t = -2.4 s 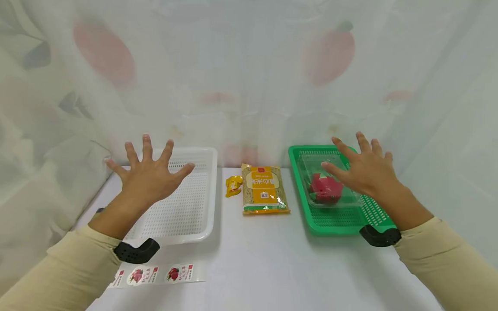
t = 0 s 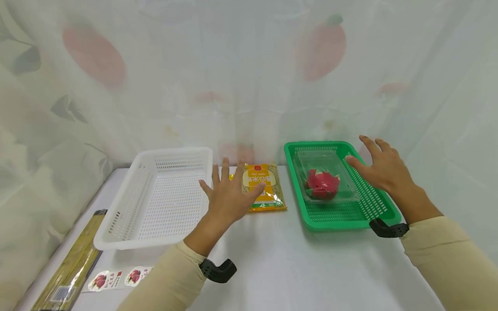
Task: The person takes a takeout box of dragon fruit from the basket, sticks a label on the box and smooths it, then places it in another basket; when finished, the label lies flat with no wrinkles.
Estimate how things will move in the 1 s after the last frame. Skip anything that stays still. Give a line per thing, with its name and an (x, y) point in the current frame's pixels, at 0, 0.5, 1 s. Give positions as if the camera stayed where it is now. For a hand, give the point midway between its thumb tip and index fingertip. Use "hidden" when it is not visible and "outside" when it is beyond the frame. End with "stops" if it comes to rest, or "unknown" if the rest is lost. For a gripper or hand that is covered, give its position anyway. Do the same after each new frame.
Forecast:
left hand: (248, 172) (269, 184) (289, 193)

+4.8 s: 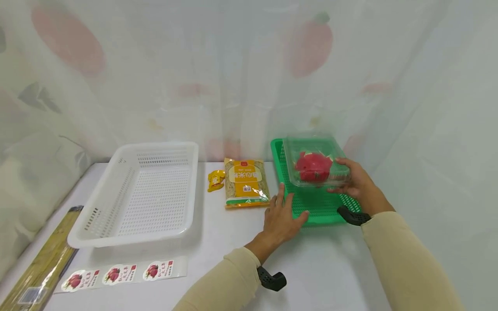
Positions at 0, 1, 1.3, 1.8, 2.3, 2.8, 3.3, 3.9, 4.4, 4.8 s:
clear takeout box of dragon fruit: (316, 161) (313, 156) (307, 158) (299, 161) (286, 169) (272, 179) (257, 194) (245, 209) (242, 223) (243, 227)
right hand: (335, 161) (330, 157) (324, 159) (318, 161) (308, 171) (295, 184) (279, 202) (266, 215) (262, 226) (263, 229)

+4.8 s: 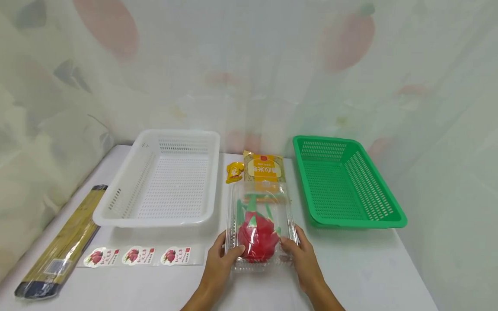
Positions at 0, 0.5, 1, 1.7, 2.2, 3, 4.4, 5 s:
left hand: (233, 237) (231, 238) (230, 239) (230, 240) (226, 238) (176, 243) (88, 250) (86, 256)

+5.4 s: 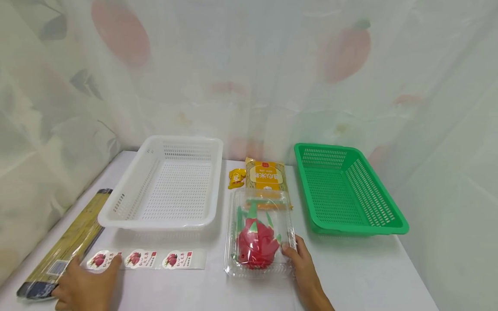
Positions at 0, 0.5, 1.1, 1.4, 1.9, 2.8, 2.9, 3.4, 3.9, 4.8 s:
white strip of dragon fruit labels: (141, 259) (141, 259) (145, 258) (151, 258) (150, 253) (158, 242) (160, 241) (175, 239) (186, 236) (196, 237)
dragon fruit label sticker: (103, 260) (103, 260) (108, 257) (115, 256) (110, 248) (118, 232) (120, 231) (144, 215) (167, 208) (186, 208)
left hand: (90, 259) (93, 257) (96, 258) (93, 252) (93, 245) (102, 227) (103, 224) (130, 211) (158, 201) (180, 203)

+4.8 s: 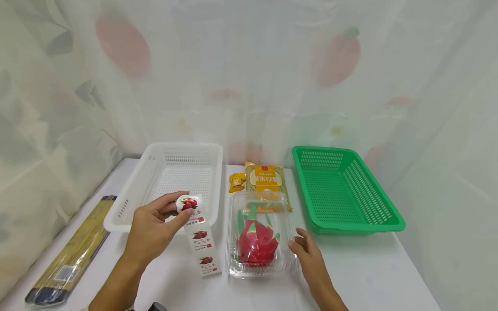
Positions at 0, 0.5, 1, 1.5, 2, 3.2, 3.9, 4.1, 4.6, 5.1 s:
white strip of dragon fruit labels: (201, 238) (206, 249) (215, 255) (216, 257) (217, 259) (220, 253) (216, 251) (208, 245) (159, 244) (140, 258)
dragon fruit label sticker: (191, 209) (204, 217) (215, 225) (217, 226) (217, 228) (219, 224) (220, 223) (222, 224) (226, 221) (231, 218)
left hand: (184, 205) (198, 214) (210, 222) (212, 224) (213, 226) (212, 227) (203, 220) (190, 214) (128, 229) (107, 252)
right hand: (287, 235) (286, 220) (249, 209) (218, 211) (211, 219) (217, 219) (220, 215) (221, 216) (225, 216) (228, 214)

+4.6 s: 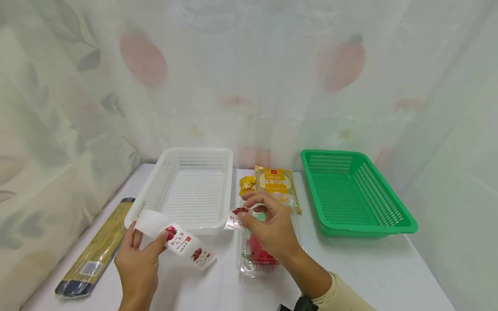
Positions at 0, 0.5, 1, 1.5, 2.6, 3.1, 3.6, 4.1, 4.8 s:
white strip of dragon fruit labels: (176, 238) (157, 253) (156, 262) (168, 257) (167, 261) stops
dragon fruit label sticker: (237, 218) (241, 216) (248, 216) (253, 214) (257, 212) (263, 205) (267, 203) (268, 205) (273, 208)
left hand: (146, 226) (127, 248) (116, 266) (132, 257) (134, 254) (162, 240) (211, 241) (233, 235) (239, 234)
right hand: (235, 213) (239, 212) (246, 211) (250, 210) (254, 208) (260, 205) (263, 204) (266, 205) (267, 206)

